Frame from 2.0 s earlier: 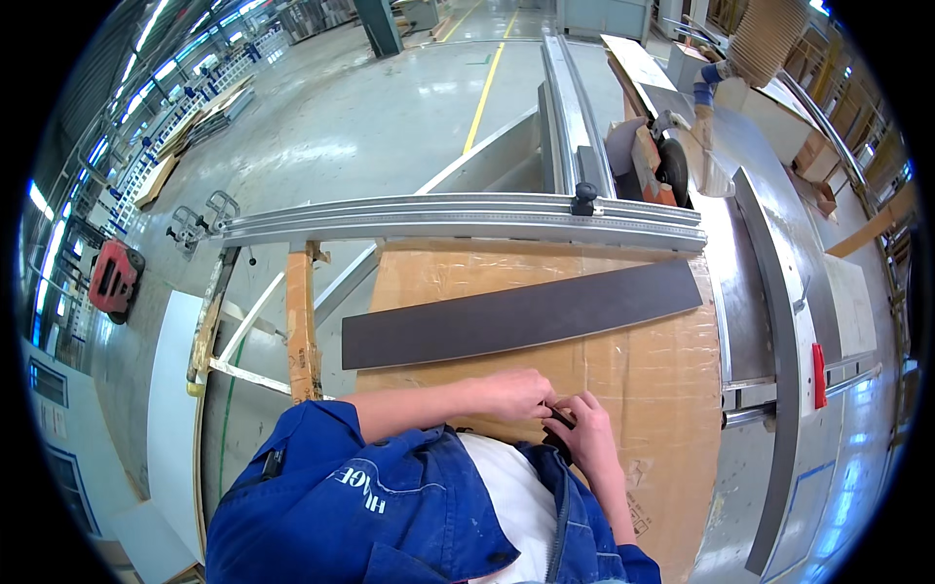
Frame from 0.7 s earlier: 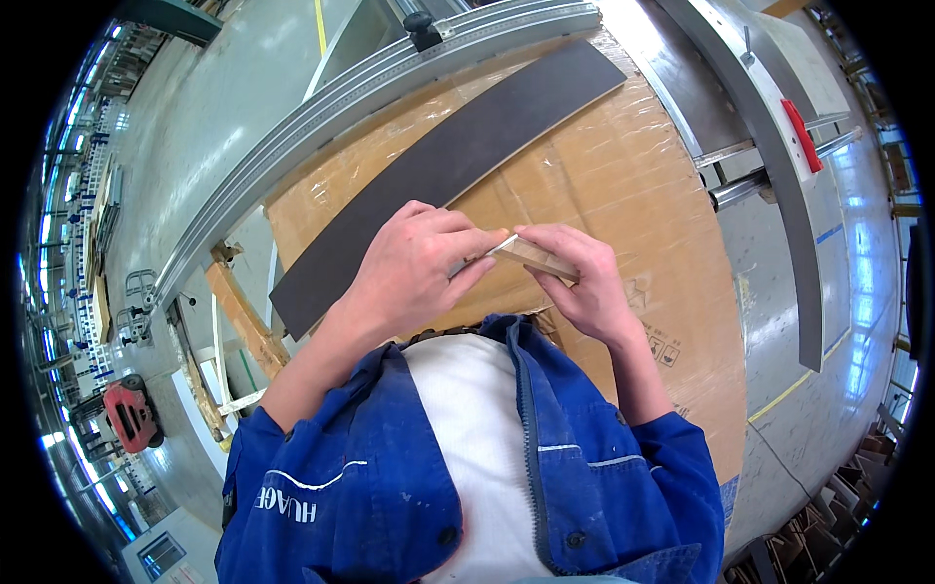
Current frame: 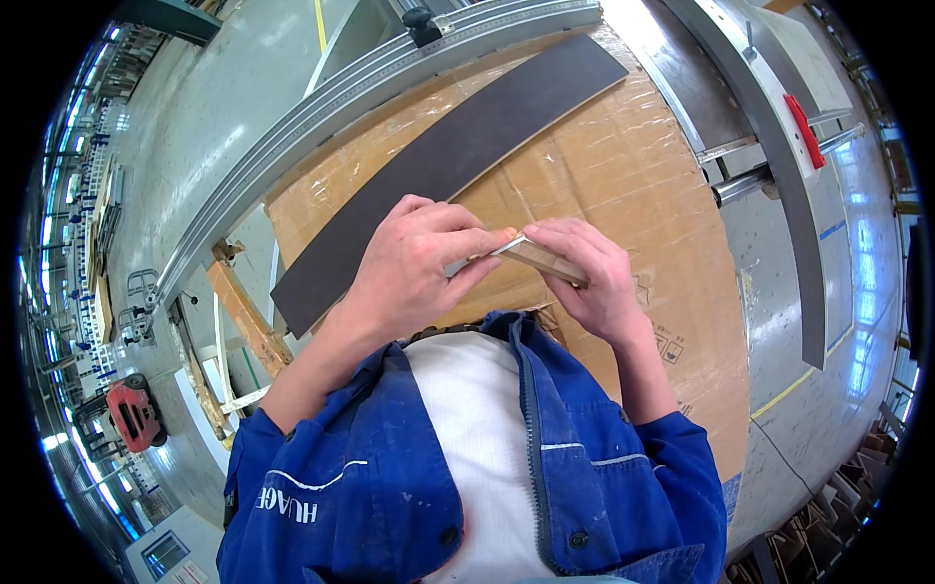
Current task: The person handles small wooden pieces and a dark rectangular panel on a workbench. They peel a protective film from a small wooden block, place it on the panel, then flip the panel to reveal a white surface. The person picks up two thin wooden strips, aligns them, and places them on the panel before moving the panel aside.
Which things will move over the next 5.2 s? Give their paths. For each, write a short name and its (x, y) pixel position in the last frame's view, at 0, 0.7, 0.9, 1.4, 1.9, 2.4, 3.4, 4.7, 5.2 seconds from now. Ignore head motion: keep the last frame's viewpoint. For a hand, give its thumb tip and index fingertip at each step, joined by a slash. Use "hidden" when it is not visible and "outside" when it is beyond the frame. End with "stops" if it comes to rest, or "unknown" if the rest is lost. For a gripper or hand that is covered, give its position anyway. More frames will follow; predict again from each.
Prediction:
small dark board offcut with stepped edge: (545, 263) (549, 263) (549, 263) (547, 264) (549, 266) (553, 254) (538, 257) (549, 217) (544, 214)
V-notched board offcut with white and dark faces: (475, 260) (476, 263) (477, 263) (477, 262) (483, 260) (503, 246) (491, 249) (516, 215) (507, 212)
right hand: (551, 266)/(531, 232) (550, 264)/(532, 231) (550, 265)/(532, 232) (548, 262)/(539, 234) (549, 262)/(540, 235) (543, 254)/(539, 228) (525, 259)/(522, 231) (562, 193)/(550, 171) (554, 197)/(543, 175)

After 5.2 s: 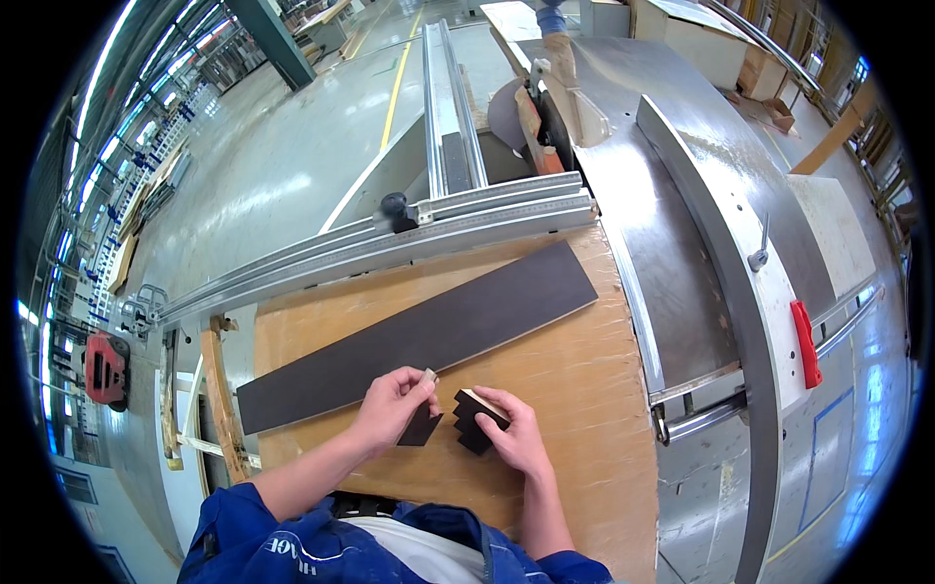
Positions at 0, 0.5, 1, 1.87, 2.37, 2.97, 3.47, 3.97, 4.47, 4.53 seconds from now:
small dark board offcut with stepped edge: (476, 420) (460, 409) (484, 410) stops
V-notched board offcut with white and dark faces: (419, 423) (418, 419) (436, 411) (380, 457) (388, 454) (389, 443) (403, 433) stops
left hand: (430, 380)/(436, 385) (407, 356)/(429, 356) (428, 366)/(440, 370) (357, 436)/(362, 437) (362, 430)/(367, 432) (370, 419)/(374, 425) (391, 410)/(390, 410) (386, 422)/(382, 427) stops
right hand: (477, 416)/(476, 391) (444, 416)/(463, 370) (422, 444)/(437, 387) (374, 485)/(383, 433) (377, 481)/(388, 431) (376, 469)/(388, 425) (378, 454)/(398, 410) (378, 465)/(398, 429) stops

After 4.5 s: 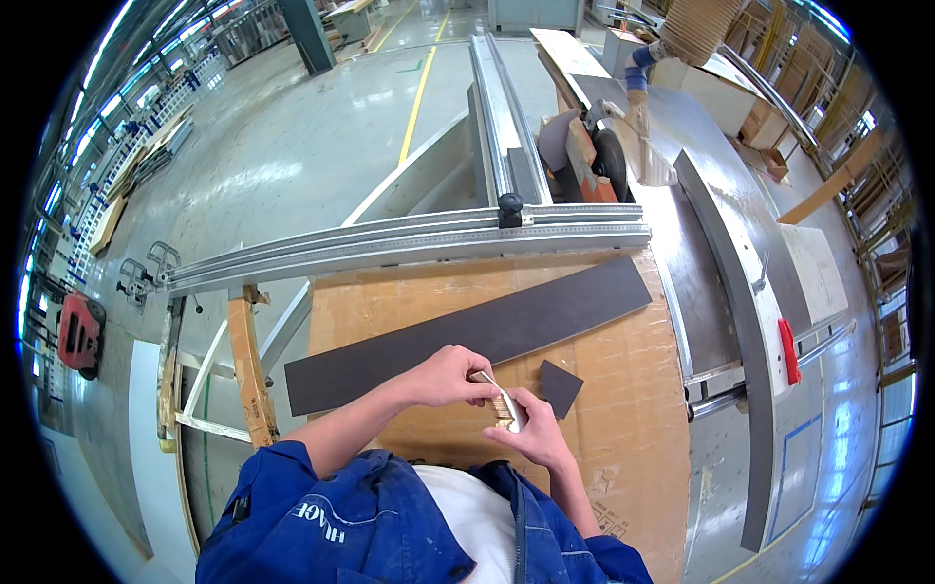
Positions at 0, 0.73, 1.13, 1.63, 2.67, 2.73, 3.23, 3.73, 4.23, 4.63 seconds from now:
V-notched board offcut with white and dark faces: (505, 410) (504, 418) (505, 423) (520, 458) (514, 474) (515, 477) (512, 471) (503, 471) (505, 470) (513, 466)
left hand: (495, 392)/(488, 394) (489, 402)/(481, 406) (495, 409)/(490, 413) (489, 439)/(475, 447) (490, 463)/(472, 465) (489, 467)/(470, 468) (482, 457)/(471, 452) (477, 462)/(464, 457) (484, 464)/(466, 454) (475, 454)/(470, 443)
right hand: (483, 433)/(497, 399) (487, 443)/(491, 400) (502, 426)/(494, 406) (503, 444)/(499, 447) (483, 473)/(494, 479) (484, 475)/(496, 481) (483, 464)/(492, 466) (476, 468)/(483, 466) (476, 466)/(481, 465) (483, 456)/(485, 460)

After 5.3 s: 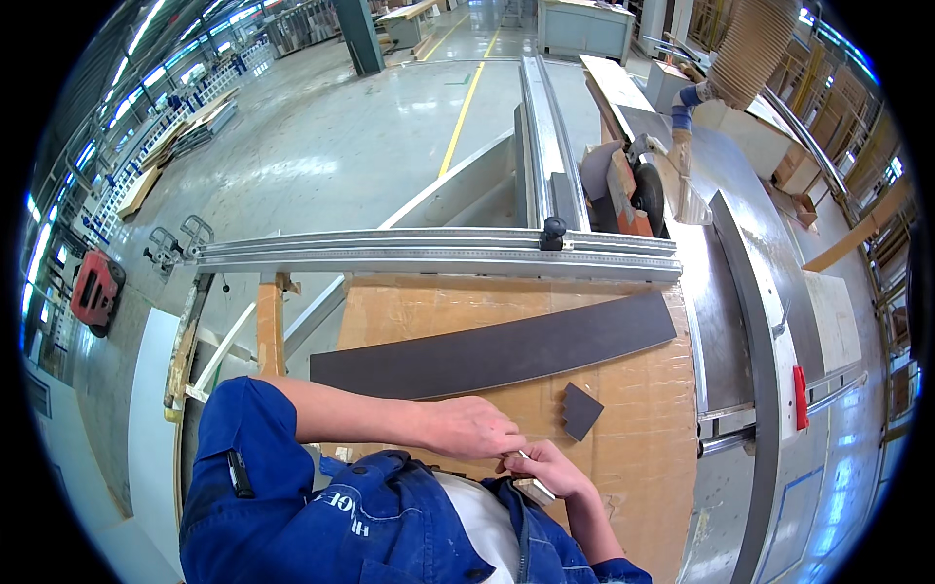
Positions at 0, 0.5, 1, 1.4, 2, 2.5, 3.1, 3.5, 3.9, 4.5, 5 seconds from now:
V-notched board offcut with white and dark faces: (532, 483) (535, 482) (535, 487) (524, 485) (530, 495) (528, 494) (533, 503) (536, 506) (544, 467) (533, 446) (536, 448)
left hand: (498, 451)/(505, 445) (507, 461)/(504, 448) (515, 464)/(490, 468) (501, 464)/(480, 466) (504, 478)/(482, 474) (502, 476)/(482, 473) (507, 487)/(483, 489) (508, 491)/(487, 492) (532, 429)/(516, 432) (546, 387)/(530, 409) (536, 364)/(538, 388)
right hand: (506, 463)/(497, 471) (511, 459)/(503, 467) (507, 467)/(498, 476) (494, 476)/(490, 479) (499, 486)/(495, 494) (498, 484)/(500, 494) (501, 493)/(504, 502) (503, 498)/(507, 503) (523, 446)/(514, 451) (520, 420)/(505, 423) (524, 427)/(520, 429)

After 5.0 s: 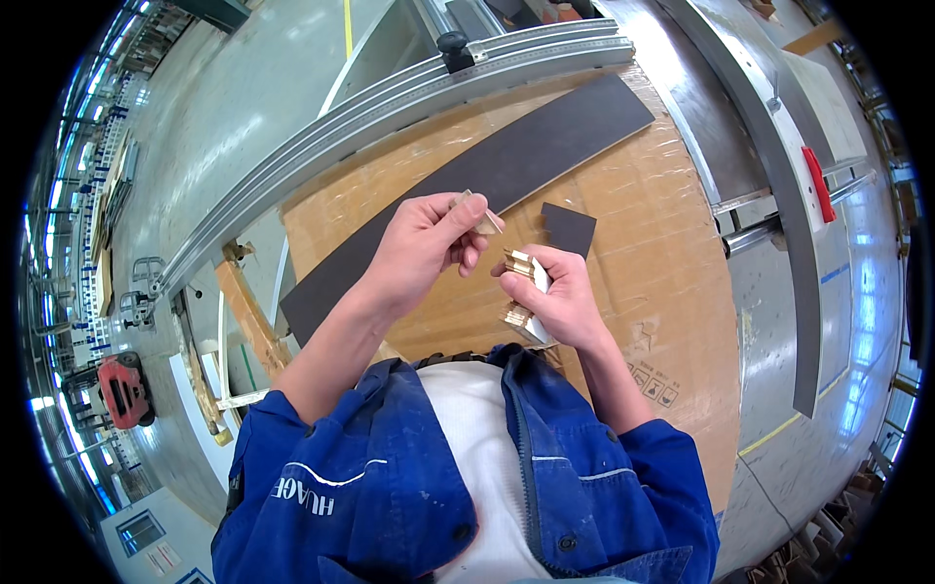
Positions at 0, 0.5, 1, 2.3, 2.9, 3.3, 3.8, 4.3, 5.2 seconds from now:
V-notched board offcut with white and dark faces: (527, 298) (530, 298) (550, 304) (535, 263) (538, 271) (532, 255) (564, 276) (552, 287) (597, 277)
small thin wood sliver: (484, 218) (504, 239) (504, 244) hidden hidden hidden hidden hidden hidden
left hand: (477, 196)/(495, 224) (503, 244)/(522, 240) (506, 252)/(507, 255) (524, 263)/(533, 233) (522, 285)/(533, 241) (508, 269)/(512, 228) (524, 290)/(529, 267) (543, 300)/(544, 285) (575, 289)/(593, 260)
right hand: (500, 277)/(500, 281) (534, 247)/(509, 269) (554, 255)/(531, 283) (583, 233)/(556, 211) (578, 226)/(555, 207) (550, 261)/(557, 228) (582, 278)/(586, 251) (586, 271)/(570, 265) (649, 269)/(616, 260)

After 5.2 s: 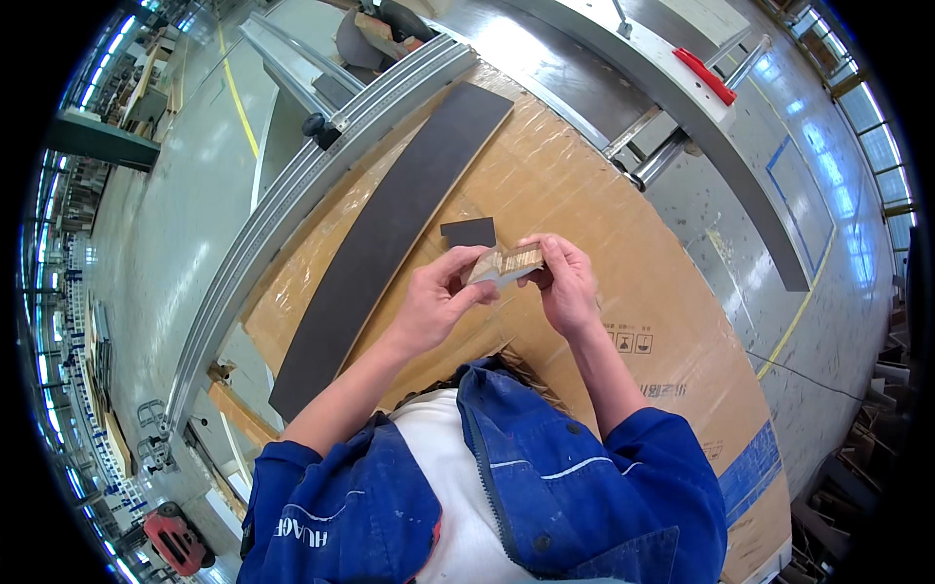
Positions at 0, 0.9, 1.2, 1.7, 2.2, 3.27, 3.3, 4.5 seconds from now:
small dark board offcut with stepped edge: (470, 234) (470, 234) (470, 234) (470, 234) (470, 234) (477, 236) (477, 239) (444, 303)
V-notched board offcut with white and dark faces: (504, 267) (504, 256) (537, 194) hidden hidden hidden hidden hidden
left hand: (488, 286)/(494, 254) (493, 247)/(485, 246) (516, 197)/(504, 208) outside (534, 370)/(547, 354) (490, 301)/(494, 244) (488, 294)/(491, 236) (448, 293)/(440, 291)
right hand: (549, 237)/(516, 244) (572, 250)/(551, 263) (598, 257)/(584, 260) (583, 260)/(578, 268) (579, 260)/(574, 265) (574, 259)/(575, 270) (575, 259)/(576, 271) (466, 280)/(461, 283)

